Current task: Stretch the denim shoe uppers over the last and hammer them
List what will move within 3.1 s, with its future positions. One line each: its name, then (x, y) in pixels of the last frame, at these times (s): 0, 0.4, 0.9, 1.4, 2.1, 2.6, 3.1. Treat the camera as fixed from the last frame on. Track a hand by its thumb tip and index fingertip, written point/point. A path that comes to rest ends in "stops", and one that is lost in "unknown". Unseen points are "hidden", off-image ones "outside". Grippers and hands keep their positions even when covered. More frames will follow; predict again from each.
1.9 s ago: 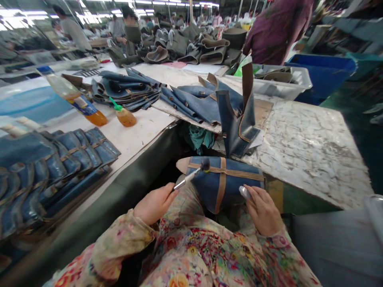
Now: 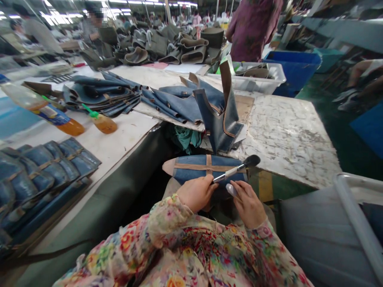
metal hammer with black grip: (230, 172) (199, 178) (168, 184) (109, 130) (107, 143) stops
blue denim shoe upper with tan strips: (209, 172) (210, 179) stops
small gray scraper tool: (231, 190) (234, 190) (234, 188) (234, 182) (222, 199) (276, 170) (250, 170)
left hand: (216, 186)/(211, 187) (188, 192)/(186, 194) (159, 197)/(158, 200) (117, 144)/(114, 138) (179, 171)/(180, 163) (172, 167)/(174, 166) (173, 164)/(173, 168)
right hand: (237, 197)/(231, 182) (239, 197)/(233, 182) (238, 195)/(233, 182) (237, 188)/(233, 179) (222, 200)/(215, 191) (268, 174)/(268, 163) (245, 174)/(246, 174)

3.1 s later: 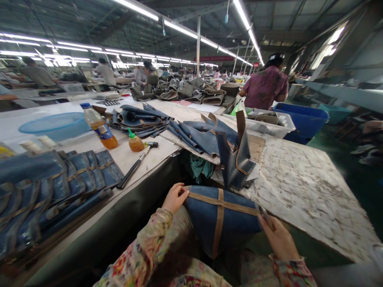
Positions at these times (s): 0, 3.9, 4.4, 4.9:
blue denim shoe upper with tan strips: (220, 215) outside stops
blue denim shoe upper with tan strips: (235, 158) outside (382, 158) (325, 152)
small gray scraper tool: (264, 214) (309, 222) (300, 219) (279, 211)
left hand: (187, 191)/(186, 195) outside (379, 122)/outside (322, 112)/(338, 107)
right hand: (260, 218)/(260, 218) (293, 214)/(289, 203) (277, 207)/(280, 210) (260, 204)/(265, 206)

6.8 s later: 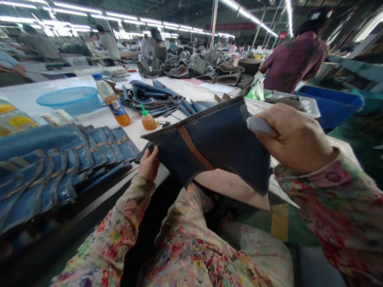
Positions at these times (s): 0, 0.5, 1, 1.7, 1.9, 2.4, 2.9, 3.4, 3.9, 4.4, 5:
blue denim shoe upper with tan strips: (209, 147) (216, 128) (235, 185) (233, 194) (232, 192) (231, 190) (229, 187) (230, 185) (229, 186) (230, 191) (229, 192)
small gray scraper tool: (259, 126) (291, 109) (271, 163) (279, 213) (279, 217) (278, 217) (284, 221) (278, 197) (256, 192) (240, 187) (237, 186)
left hand: (158, 146)/(158, 143) (153, 127)/(155, 123) (190, 170)/(196, 170) (228, 180)/(233, 175) (246, 194)/(254, 186) (245, 196)/(252, 189) (264, 204)/(268, 196) (265, 203)/(267, 197) (249, 196)/(252, 190) (229, 192)/(235, 183) (227, 192)/(230, 183)
right hand: (253, 127)/(252, 124) (275, 114)/(274, 119) (265, 164)/(275, 172) (273, 212)/(270, 206) (273, 215)/(270, 206) (274, 214)/(270, 207) (279, 221)/(280, 205) (280, 206)/(277, 193) (260, 199)/(255, 190) (242, 193)/(238, 184) (240, 190)/(234, 183)

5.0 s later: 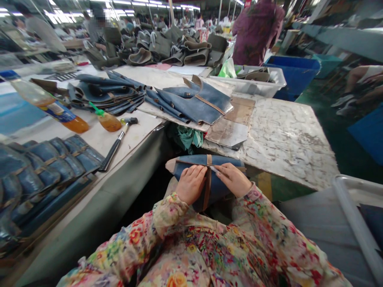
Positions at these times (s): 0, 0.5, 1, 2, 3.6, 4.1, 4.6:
metal hammer with black grip: (119, 140) (119, 140) (119, 140) (119, 140) (121, 134) (138, 140) (191, 168)
small gray scraper tool: (214, 170) (213, 171) (212, 167) (207, 167) (208, 169) (221, 175) (221, 176)
left hand: (205, 178)/(207, 169) (206, 175)/(209, 171) (208, 177)/(210, 171) (197, 175)/(201, 168) (134, 147)/(130, 141) (141, 151)/(144, 152) (183, 182)/(185, 182)
right hand: (217, 173)/(212, 167) (217, 175)/(211, 169) (216, 171)/(211, 166) (211, 171)/(205, 166) (213, 174)/(207, 168) (224, 181)/(219, 173) (226, 183)/(221, 174)

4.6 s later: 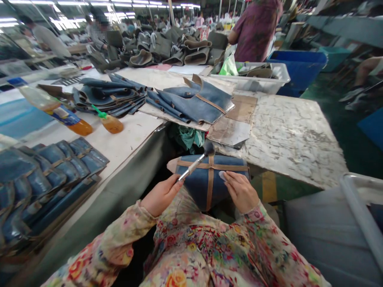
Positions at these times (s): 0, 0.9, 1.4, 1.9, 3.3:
metal hammer with black grip: (191, 168) (195, 173) (211, 169) (233, 169) (130, 137)
small gray scraper tool: (223, 175) (226, 177) (228, 180) (229, 182) (243, 168)
left hand: (183, 182)/(186, 182) (185, 186)/(187, 185) (201, 185)/(200, 188) (221, 179)/(216, 182) (124, 145)/(124, 141)
right hand: (228, 182)/(222, 174) (231, 185)/(225, 175) (233, 189)/(227, 177) (234, 190)/(228, 179) (246, 173)/(243, 165)

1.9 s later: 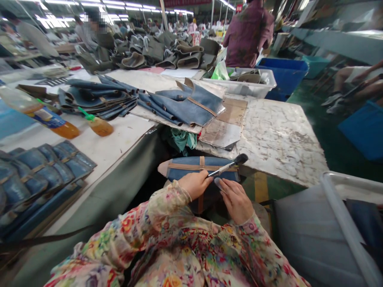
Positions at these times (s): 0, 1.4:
metal hammer with black grip: (221, 170) (118, 139)
small gray scraper tool: (218, 183) (232, 169)
left hand: (211, 180)/(206, 184) (112, 148)/(112, 144)
right hand: (223, 191)/(218, 181) (235, 174)/(232, 166)

